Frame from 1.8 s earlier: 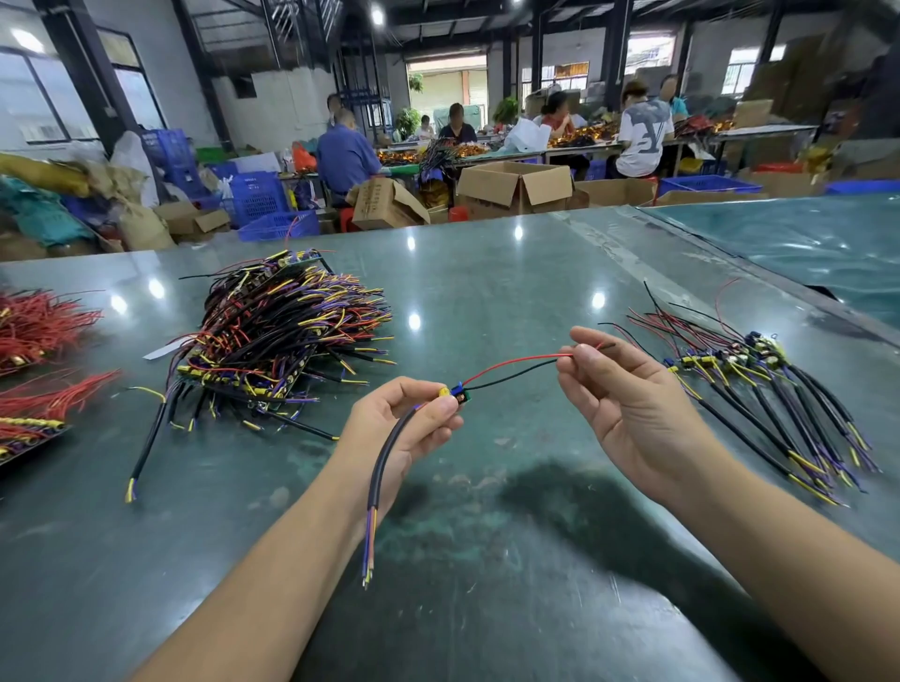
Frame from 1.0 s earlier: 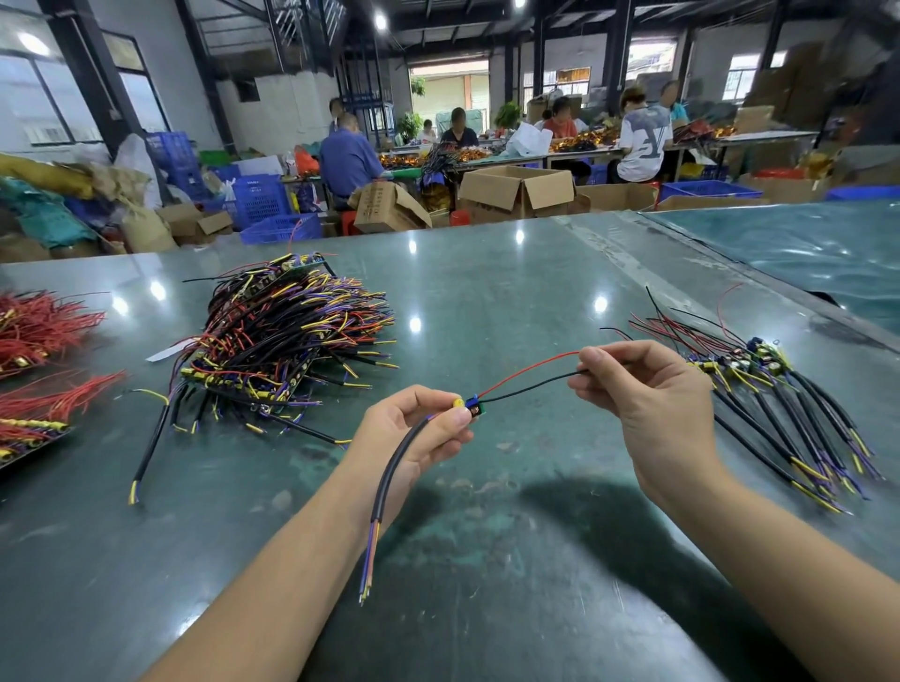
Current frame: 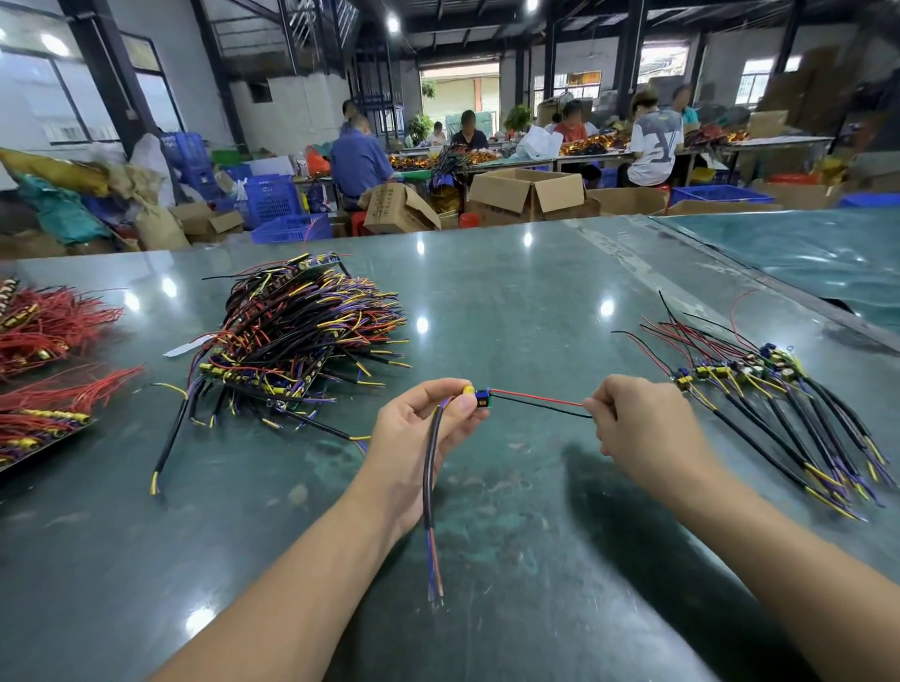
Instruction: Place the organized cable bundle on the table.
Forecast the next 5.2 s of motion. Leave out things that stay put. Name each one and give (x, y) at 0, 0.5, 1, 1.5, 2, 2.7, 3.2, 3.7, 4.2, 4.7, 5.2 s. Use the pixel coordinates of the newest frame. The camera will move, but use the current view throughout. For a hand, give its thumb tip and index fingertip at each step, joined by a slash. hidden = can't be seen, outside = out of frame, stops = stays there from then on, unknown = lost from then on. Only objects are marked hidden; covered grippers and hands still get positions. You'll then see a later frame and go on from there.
black cable with small circuit board and red/black leads: (475, 397) (458, 381) (486, 392) (535, 404) (523, 414) (524, 418) (516, 427) (521, 414) (517, 424) (519, 411) (518, 411)
left hand: (471, 400)/(470, 387) (452, 389)/(454, 377) (481, 403)/(479, 385) (494, 393)/(514, 406) (484, 403)/(487, 410) (488, 418)/(492, 403) (487, 398)/(489, 391) (470, 390)/(477, 386) (483, 411)/(475, 381) (496, 416)/(489, 392) (491, 410)/(479, 391)
right hand: (589, 396)/(597, 415) (575, 366)/(546, 376) (545, 382)/(504, 381) (555, 384)/(522, 391) (533, 398)/(512, 400) (524, 419)/(525, 416) (530, 438)/(519, 426) (519, 430)/(522, 421) (518, 440)/(516, 428) (522, 427)/(518, 415) (519, 424)/(511, 412)

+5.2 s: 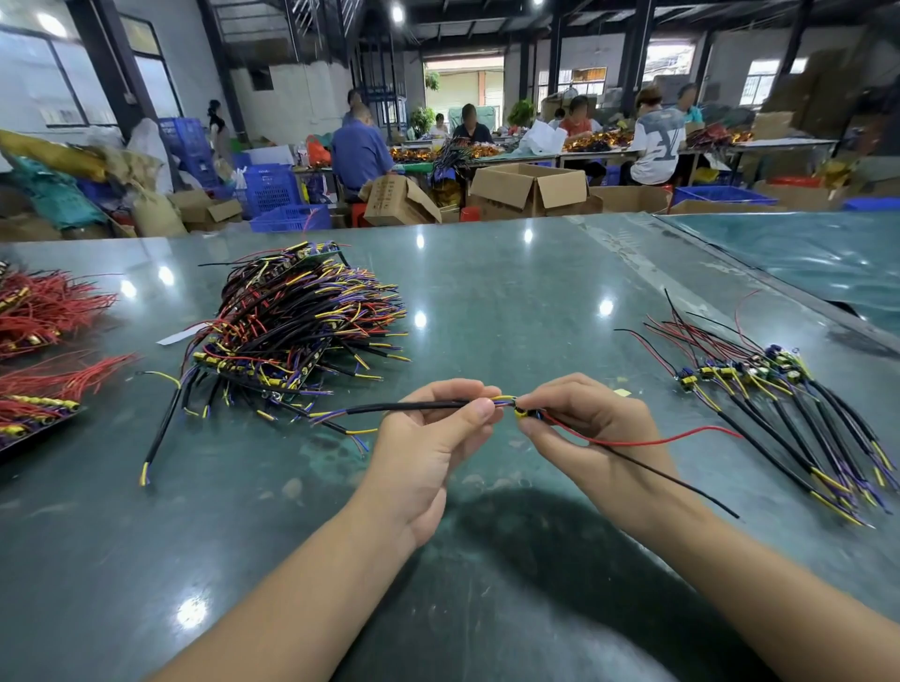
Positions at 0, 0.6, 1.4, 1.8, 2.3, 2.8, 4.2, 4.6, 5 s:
black cable with small circuit board and red/black leads: (520, 409) (516, 393) (523, 405) (513, 412) (527, 406) (516, 421) (544, 412) (557, 411) (559, 405)
left hand: (492, 408)/(480, 388) (485, 394)/(465, 378) (491, 400)/(498, 391) (478, 398)/(475, 391) (461, 383)/(481, 394) (464, 379)/(470, 413) (507, 413)/(498, 412) (517, 420)/(522, 425) (512, 412)/(521, 417)
right hand: (520, 423)/(513, 410) (527, 405)/(520, 393) (535, 409)/(529, 401) (511, 425)/(515, 412) (525, 413)/(530, 400) (530, 435)/(519, 416) (523, 429)/(521, 413) (525, 422)/(535, 415) (523, 413)/(533, 402)

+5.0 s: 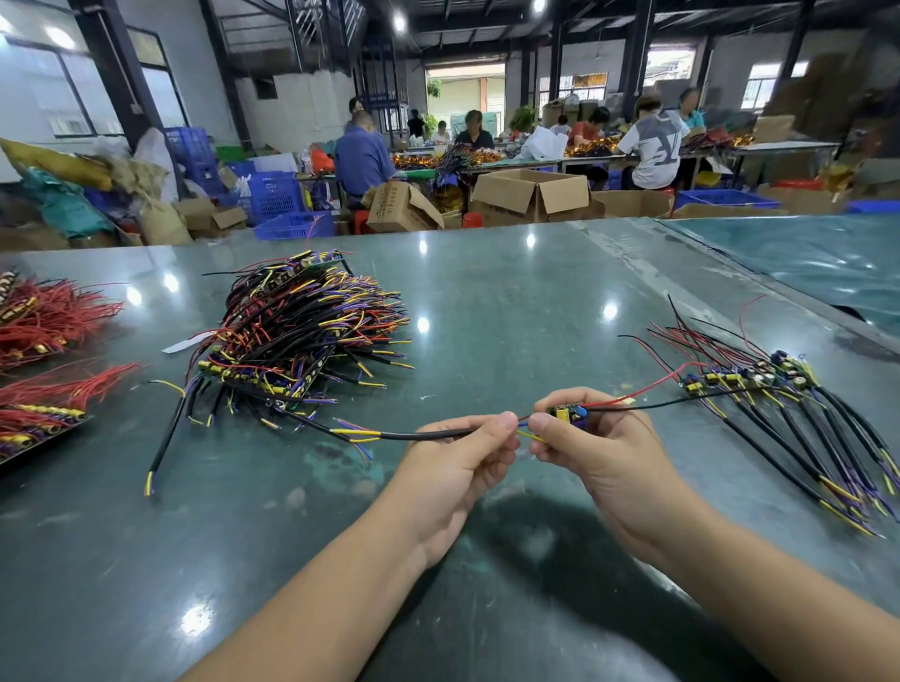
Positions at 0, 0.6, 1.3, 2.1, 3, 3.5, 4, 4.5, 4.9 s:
black cable with small circuit board and red/black leads: (562, 415) (606, 388) (596, 394) (598, 382) (663, 368) (701, 388) (690, 383) (701, 362) (714, 373)
left hand: (516, 421)/(525, 427) (437, 381)/(447, 370) (413, 372)/(419, 364) (425, 389)/(430, 383) (549, 481)/(557, 481) (488, 407)/(505, 412) (459, 398)/(476, 401) (453, 399)/(469, 399) (444, 392)/(458, 394)
right hand: (527, 423)/(536, 412) (587, 388)/(588, 382) (575, 401)/(572, 388) (598, 370)/(590, 364) (626, 351)/(629, 331) (660, 368)/(656, 362) (670, 381)/(673, 367) (691, 396)/(668, 382) (689, 406)/(668, 392)

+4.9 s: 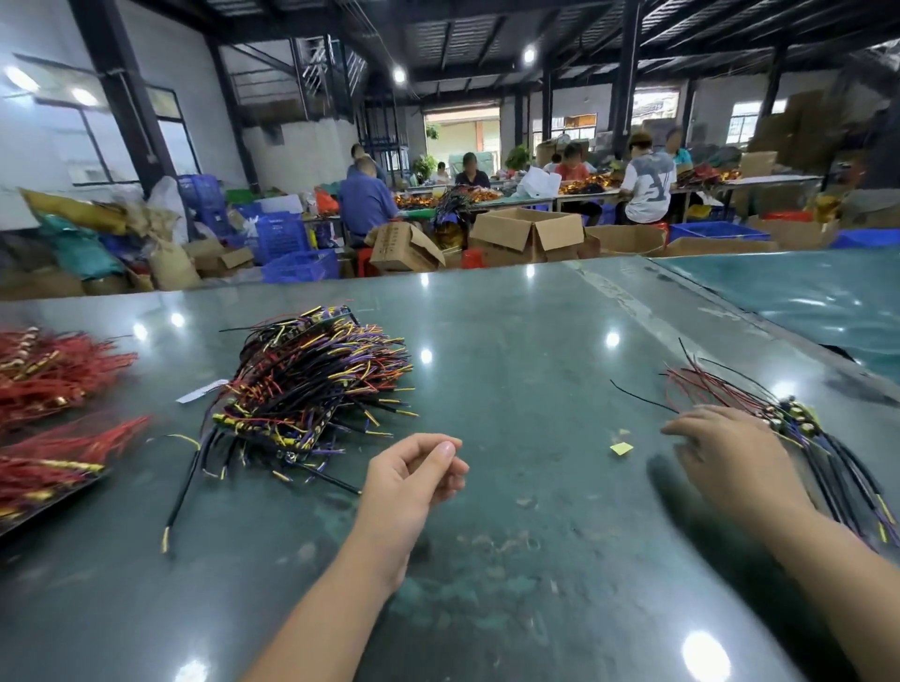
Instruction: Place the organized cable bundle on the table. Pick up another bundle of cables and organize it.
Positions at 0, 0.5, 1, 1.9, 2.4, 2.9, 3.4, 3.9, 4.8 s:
large bundle of cables on joined circuit boards: hidden hidden (298, 345) (299, 282) (499, 442) (500, 407) (469, 438) (456, 432) (442, 445)
left hand: (448, 446)/(461, 448) (376, 450)/(379, 426) (316, 394)/(292, 372) (273, 247)/(281, 226) (527, 497)/(552, 466) (499, 474)/(501, 491) (516, 493)/(522, 466) (506, 494)/(507, 456) (498, 474)/(487, 445)
right hand: (685, 452)/(664, 437) (627, 459)/(612, 456) (616, 468)/(596, 466) (605, 465)/(588, 467) (566, 432)/(526, 456) (558, 465)/(530, 435) (546, 466)/(507, 450) (538, 459)/(520, 449) (536, 461)/(518, 464)

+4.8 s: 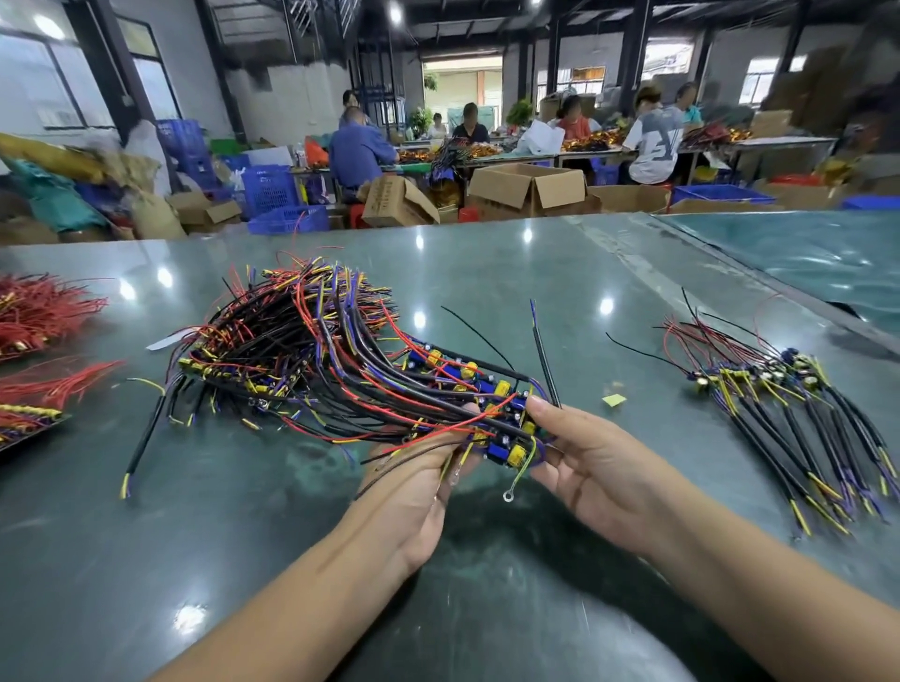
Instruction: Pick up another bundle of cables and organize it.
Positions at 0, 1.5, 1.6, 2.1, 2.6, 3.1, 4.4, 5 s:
large bundle of cables on joined circuit boards: (422, 387) (424, 393) (423, 395) (421, 393) (438, 406) (256, 383) (231, 447) (231, 447)
small cluster of cables on joined circuit boards: hidden hidden hidden hidden hidden (544, 420) (577, 382) (493, 431)
right hand: (523, 405)/(504, 408) (534, 414)/(507, 413) (531, 413)/(499, 412) (536, 415)/(501, 411) (531, 405)/(488, 405) (562, 388)/(549, 392) (590, 365)/(590, 369) (503, 426)/(499, 407)

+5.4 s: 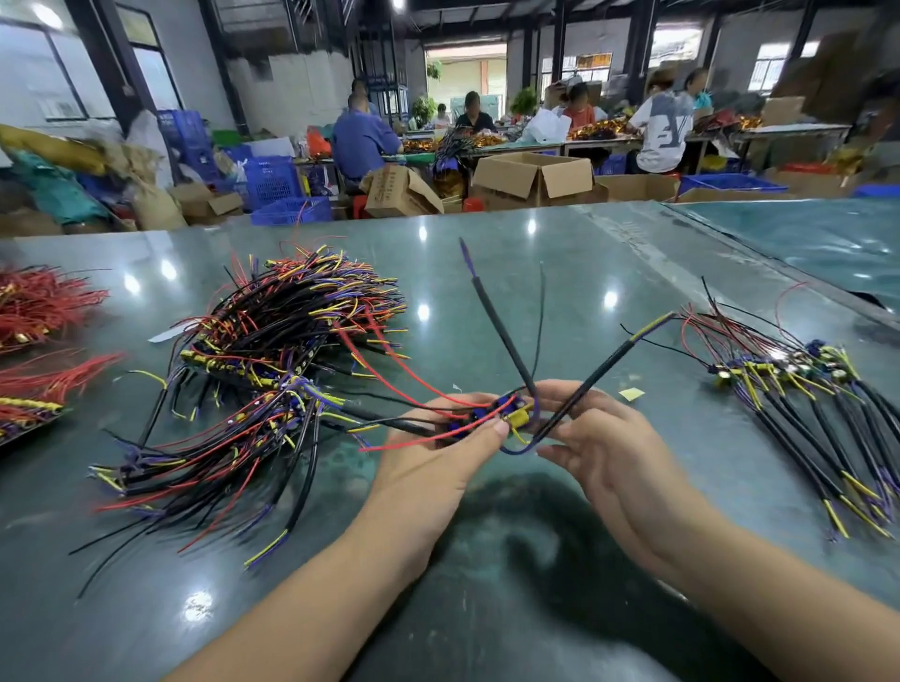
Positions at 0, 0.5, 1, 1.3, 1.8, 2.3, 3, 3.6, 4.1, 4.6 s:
small cluster of cables on joined circuit boards: (485, 419) (492, 420) (491, 434) (493, 438) (495, 454) (459, 428) (482, 428) (390, 404) (359, 407) (364, 409)
black cable with small circuit board and red/black leads: hidden hidden (541, 431) (539, 436) (544, 450) (538, 412) (534, 447) (615, 387) (587, 407) (598, 437)
left hand: (507, 427)/(508, 404) (511, 424)/(518, 403) (523, 449)/(512, 435) (510, 452)/(516, 437) (510, 461)/(526, 439) (474, 426)/(478, 409) (491, 438)/(501, 414) (423, 417)/(405, 392) (369, 390)/(334, 368) (459, 430)/(481, 439)
right hand: (563, 437)/(519, 403) (578, 403)/(537, 391) (537, 438)/(509, 427) (533, 439)/(514, 439) (532, 439)/(514, 451) (561, 412)/(542, 415) (536, 440)/(513, 399) (619, 369)/(631, 349) (588, 387)/(617, 341) (572, 415)/(598, 334)

